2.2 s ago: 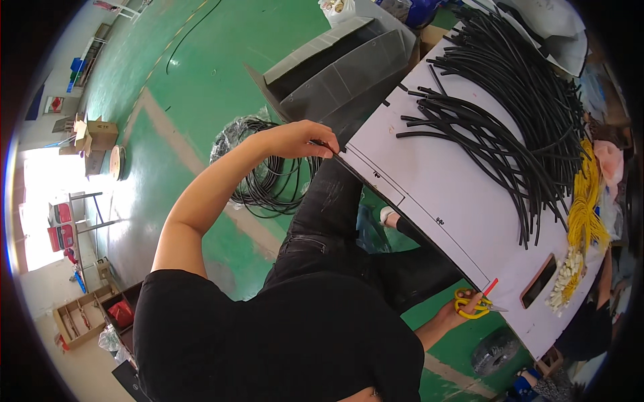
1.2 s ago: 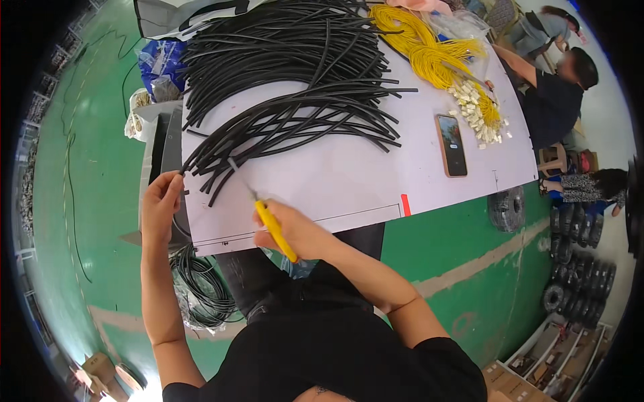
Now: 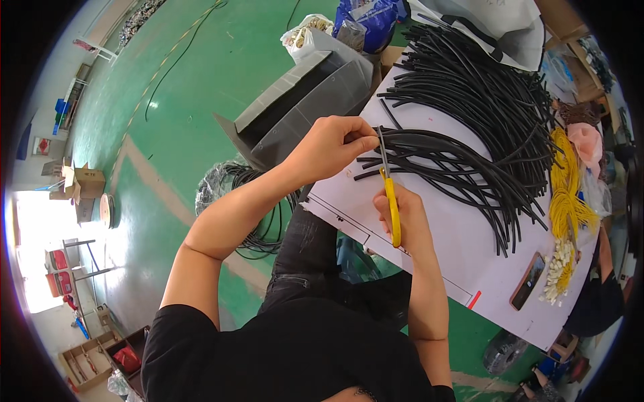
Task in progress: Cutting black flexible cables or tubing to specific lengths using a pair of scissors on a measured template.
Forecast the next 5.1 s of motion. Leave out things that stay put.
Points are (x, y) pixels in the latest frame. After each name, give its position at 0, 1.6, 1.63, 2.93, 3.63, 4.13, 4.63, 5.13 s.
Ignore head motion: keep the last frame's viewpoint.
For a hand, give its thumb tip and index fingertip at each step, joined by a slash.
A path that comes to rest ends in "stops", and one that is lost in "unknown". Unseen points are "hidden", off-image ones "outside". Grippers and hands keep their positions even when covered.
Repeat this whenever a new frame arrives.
yellow-handled scissors: (389, 193) (458, 316) (459, 315) (460, 313) (496, 308) (435, 235) (393, 195) (391, 187)
long black flexible tubing: (453, 144) (393, 264) (394, 264) (391, 259) (429, 245) (474, 139) (469, 144) (466, 141)
left hand: (372, 144)/(368, 141) (285, 202)/(284, 198) (285, 202)/(284, 198) (281, 197)/(284, 193) (284, 169)/(285, 168) (353, 121)/(346, 129) (377, 133)/(374, 133) (378, 135)/(375, 131)
right hand: (378, 201)/(377, 202) (457, 305)/(455, 304) (458, 305)/(456, 305) (457, 303)/(456, 300) (494, 293)/(490, 292) (425, 236)/(428, 232) (378, 200)/(375, 196) (373, 195)/(380, 190)

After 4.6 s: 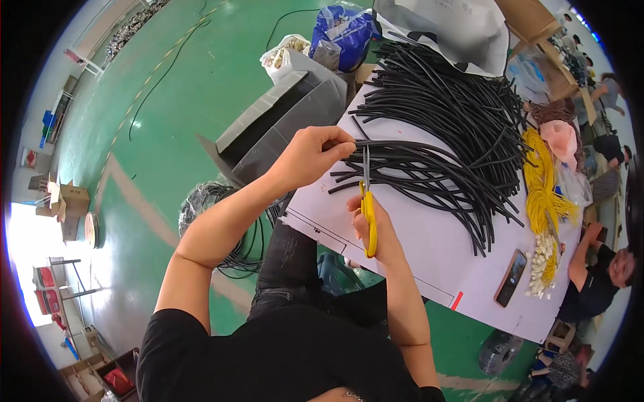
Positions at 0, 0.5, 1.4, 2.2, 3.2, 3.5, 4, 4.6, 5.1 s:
yellow-handled scissors: (368, 206) (366, 199) (378, 242) (440, 320) (441, 319) (442, 319) (447, 321) (451, 320) (530, 271)
long black flexible tubing: (438, 153) (435, 151) (350, 233) (372, 274) (373, 273) (372, 273) (359, 267) (360, 263) (424, 198)
left hand: (350, 149)/(348, 148) (351, 150)/(349, 147) (336, 236)/(342, 225) (269, 220)/(269, 216) (267, 216)/(268, 213) (267, 217)/(268, 213) (277, 220)/(278, 214) (281, 220)/(283, 215) (318, 176)/(317, 178)
right hand: (354, 211)/(352, 209) (349, 207)/(356, 202) (355, 240)/(354, 233) (440, 309)/(439, 309) (441, 307)/(440, 307) (442, 306)/(441, 306) (449, 310)/(448, 312) (454, 310)/(450, 311) (529, 263)/(528, 262)

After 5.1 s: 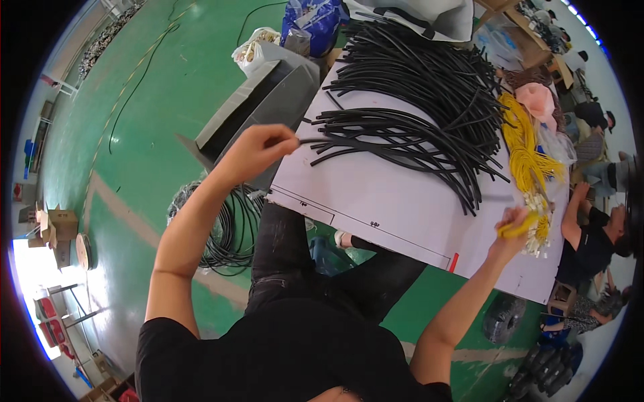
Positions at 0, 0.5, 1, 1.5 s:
yellow-handled scissors: (521, 223) (362, 188) (349, 173) (378, 175)
long black flexible tubing: (402, 158) (409, 115) (412, 114) (334, 149)
left hand: (295, 148)/(294, 151) (333, 124)/(331, 130) (331, 128)/(328, 133) (325, 155)/(333, 151)
right hand: (519, 216)/(517, 215) (350, 194)/(348, 191) (333, 179)/(338, 178) (350, 179)/(347, 177)

